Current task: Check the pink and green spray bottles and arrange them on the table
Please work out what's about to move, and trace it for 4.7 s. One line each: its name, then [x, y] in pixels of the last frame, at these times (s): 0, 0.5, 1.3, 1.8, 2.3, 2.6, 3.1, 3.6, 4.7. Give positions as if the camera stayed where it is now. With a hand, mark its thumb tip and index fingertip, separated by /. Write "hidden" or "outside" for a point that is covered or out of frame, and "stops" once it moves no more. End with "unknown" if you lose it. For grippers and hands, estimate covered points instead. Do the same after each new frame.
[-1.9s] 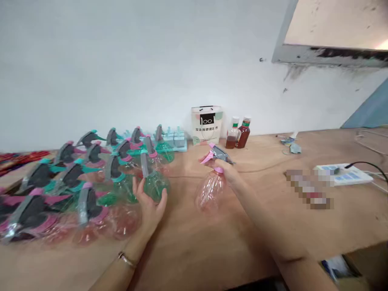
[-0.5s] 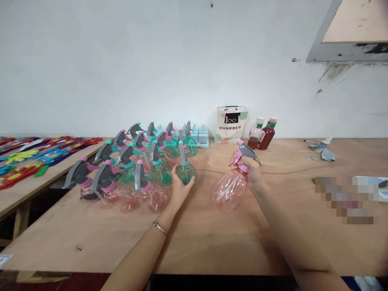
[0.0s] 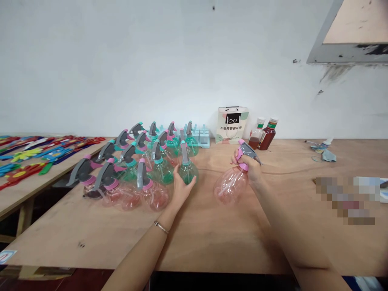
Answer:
pink spray bottle: [234, 175] [264, 160] [273, 146] [273, 151] stops
green spray bottle: [187, 167] [189, 168] [197, 171] [208, 182] [223, 193] [229, 194] [233, 198] [230, 212] [219, 196]
pink spray bottle: [184, 141] [184, 141] [184, 141] [184, 141] [184, 141] [184, 150] [197, 166] [199, 182] [198, 181]
left hand: [194, 176]/[180, 164] [196, 177]/[183, 164] [204, 184]/[191, 168] [217, 200]/[206, 175] [200, 182]/[197, 169] [193, 151]/[175, 142] [201, 162]/[199, 159] [204, 182]/[202, 173] [205, 183]/[204, 177]
right hand: [237, 160]/[237, 157] [264, 144]/[264, 143] [272, 146]/[288, 144] [211, 190]/[220, 165] [220, 180]/[219, 169] [228, 179]/[227, 169] [238, 175]/[234, 165] [233, 186]/[227, 175] [225, 162]/[224, 156]

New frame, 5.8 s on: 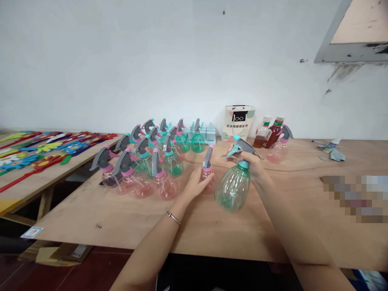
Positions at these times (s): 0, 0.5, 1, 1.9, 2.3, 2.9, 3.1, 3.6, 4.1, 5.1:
green spray bottle: [235, 179] [293, 167] [293, 164] [294, 157] stops
pink spray bottle: [208, 173] [207, 172] [208, 172] [220, 176] [227, 180] [236, 182] [236, 184] [230, 186] [230, 182] [231, 179]
green spray bottle: [198, 138] [198, 138] [198, 138] [198, 138] [198, 138] [203, 142] [209, 158] [204, 168] stops
left hand: [212, 174]/[211, 171] [212, 174]/[210, 169] [212, 174]/[211, 170] [227, 189]/[221, 173] [200, 152]/[195, 148] [207, 143]/[199, 138] [214, 156]/[206, 151] [212, 178]/[202, 166] stops
right hand: [236, 158]/[232, 154] [292, 147]/[293, 146] unknown

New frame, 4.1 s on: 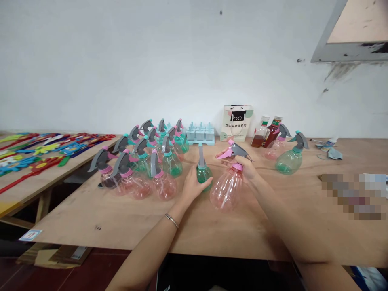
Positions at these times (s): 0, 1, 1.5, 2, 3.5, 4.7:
pink spray bottle: [229, 181] [229, 178] [291, 179] hidden [307, 172] [307, 172]
green spray bottle: [202, 168] [203, 169] [203, 171] [203, 171] [217, 186] [227, 180]
pink spray bottle: [162, 180] [162, 180] [162, 180] [162, 180] [162, 180] [199, 166]
left hand: [210, 177]/[202, 165] [210, 178]/[201, 164] [210, 178]/[201, 164] [210, 178]/[201, 164] [212, 190]/[200, 174] [205, 170]/[201, 166]
right hand: [231, 161]/[225, 155] [231, 161]/[228, 159] [281, 159]/[281, 153] unknown

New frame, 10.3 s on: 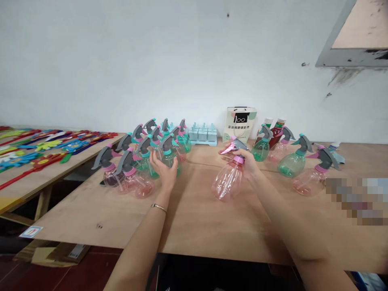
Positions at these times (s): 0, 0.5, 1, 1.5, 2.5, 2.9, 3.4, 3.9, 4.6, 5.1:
pink spray bottle: [230, 175] [228, 174] [229, 173] [235, 172] [269, 160] [274, 160] [275, 156] stops
green spray bottle: [169, 158] [186, 162] [187, 162] [188, 162] [191, 164] [198, 167] [205, 170] [218, 172] [226, 179] [233, 171]
pink spray bottle: [177, 144] [177, 144] [177, 144] [177, 144] [177, 144] [177, 144] [177, 144] [177, 144] [176, 148] [189, 155]
left hand: [176, 157]/[156, 149] [193, 165]/[183, 155] [193, 165]/[184, 155] [194, 165]/[185, 155] [196, 166]/[187, 156] [203, 170]/[196, 158] [209, 173]/[200, 160] [220, 185]/[214, 167] [180, 153]/[160, 144] [189, 152]/[185, 149]
right hand: [231, 153]/[226, 148] [234, 153]/[230, 145] [234, 153]/[231, 147] [240, 152]/[239, 149] [269, 139]/[270, 141] [274, 142]/[277, 144] [277, 156]/[287, 150] [213, 174]/[226, 157] [223, 170]/[225, 156] [239, 153]/[232, 145]

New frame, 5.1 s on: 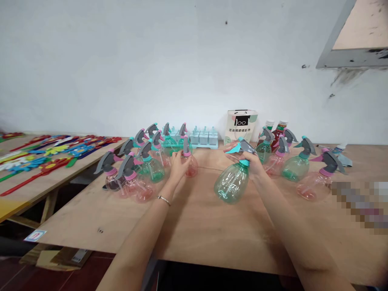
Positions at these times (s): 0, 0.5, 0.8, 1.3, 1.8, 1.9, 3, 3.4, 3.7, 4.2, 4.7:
green spray bottle: [234, 175] [237, 181] [233, 180] [232, 182] [231, 185] [232, 185] [255, 175] [275, 177] [290, 178] stops
pink spray bottle: [189, 160] [193, 178] [193, 179] [193, 178] [193, 178] [193, 178] [194, 180] [193, 179] [194, 179] [219, 182] [223, 181]
left hand: [190, 156]/[186, 153] [198, 173]/[184, 160] [199, 174]/[184, 156] [199, 174]/[185, 158] [199, 174]/[187, 158] [200, 175]/[187, 158] [198, 175]/[188, 159] [199, 175]/[188, 158] [200, 175]/[189, 157] [227, 199]/[216, 172] [187, 146]/[176, 139]
right hand: [239, 157]/[232, 149] [242, 157]/[236, 151] [239, 158]/[234, 150] [237, 160]/[231, 153] [236, 162]/[231, 157] [235, 163]/[231, 159] [256, 155]/[253, 150] unknown

